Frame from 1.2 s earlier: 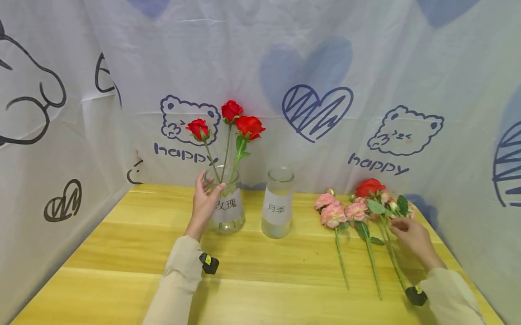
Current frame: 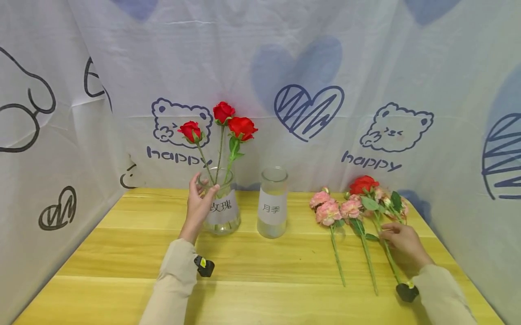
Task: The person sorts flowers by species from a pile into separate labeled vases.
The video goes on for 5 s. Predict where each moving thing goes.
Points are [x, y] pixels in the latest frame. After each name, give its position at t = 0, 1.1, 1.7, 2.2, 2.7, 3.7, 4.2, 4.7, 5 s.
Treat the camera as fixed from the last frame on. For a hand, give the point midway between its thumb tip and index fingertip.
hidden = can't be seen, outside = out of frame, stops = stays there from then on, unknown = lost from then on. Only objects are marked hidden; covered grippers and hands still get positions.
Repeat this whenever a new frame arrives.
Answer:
red rose: [375, 217] [379, 200] [373, 195] [376, 196] [368, 187] [361, 158] [351, 146] [325, 139] [312, 135]
right hand: [373, 226] [367, 211] [357, 210] [352, 207] [346, 194] [338, 163] [324, 152] [301, 146] [289, 144]

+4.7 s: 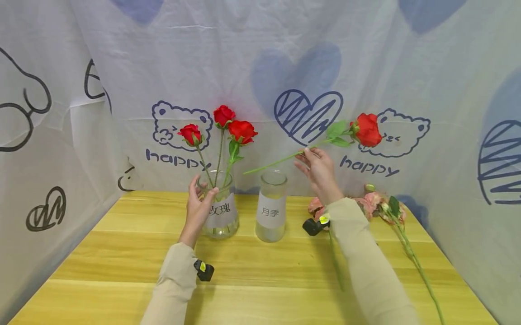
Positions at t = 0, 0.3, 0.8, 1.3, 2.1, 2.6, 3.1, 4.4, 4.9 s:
red rose: [326, 142] [312, 138] [297, 139] [273, 128] [214, 124] [211, 157] [206, 155] stops
right hand: [301, 150] [288, 147] [273, 148] [255, 144] [216, 146] [221, 148] [228, 160] [311, 177] [331, 196]

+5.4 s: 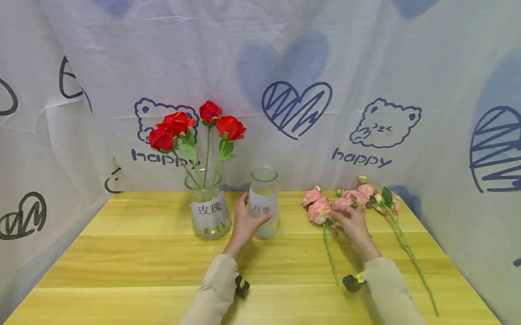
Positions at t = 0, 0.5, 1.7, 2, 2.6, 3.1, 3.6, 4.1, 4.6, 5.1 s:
pink China rose stem: [323, 225] [323, 225] [323, 226] [323, 224] [320, 217] [326, 200] [327, 178] [325, 153] [319, 132] [302, 134]
right hand: [327, 207] [323, 222] [320, 232] [321, 231] [320, 223] [321, 206] [319, 188] [315, 164] [305, 140] [289, 143]

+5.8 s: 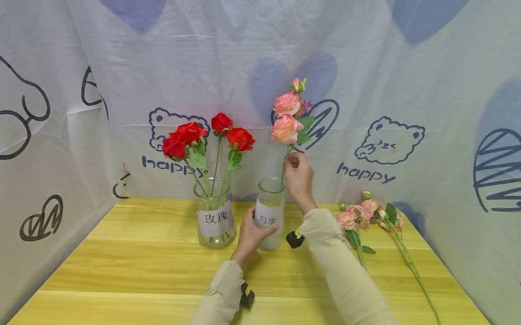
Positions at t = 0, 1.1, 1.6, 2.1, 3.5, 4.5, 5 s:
pink China rose stem: [289, 147] [271, 175] stops
pink China rose stem: [353, 234] [353, 234] [353, 234] [353, 234] [353, 234] [368, 224] [370, 210]
right hand: [284, 159] [286, 163] [306, 180] [332, 197] [352, 241] [359, 235] [351, 223]

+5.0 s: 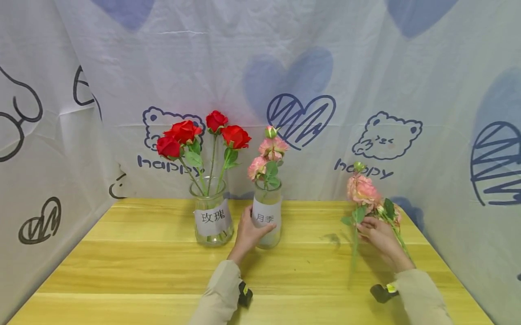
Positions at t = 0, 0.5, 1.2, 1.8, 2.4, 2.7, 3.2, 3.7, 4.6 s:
pink China rose stem: [359, 210] [357, 200] [355, 165] [351, 150] [328, 134] [308, 131] [289, 135] [286, 147] [282, 178]
right hand: [349, 220] [342, 205] [336, 168] [330, 153] [311, 143] [296, 144] [283, 149] [284, 159] [327, 195]

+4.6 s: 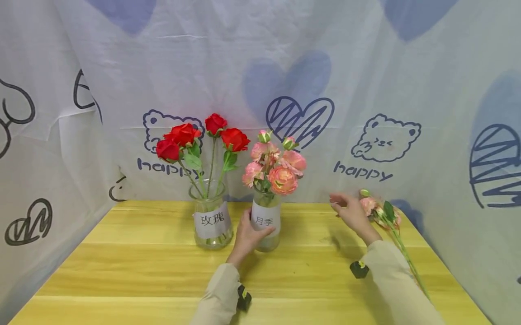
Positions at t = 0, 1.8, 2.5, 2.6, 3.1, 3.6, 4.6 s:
pink China rose stem: [393, 233] hidden [390, 212] [393, 207] [398, 192] [384, 176] [370, 147]

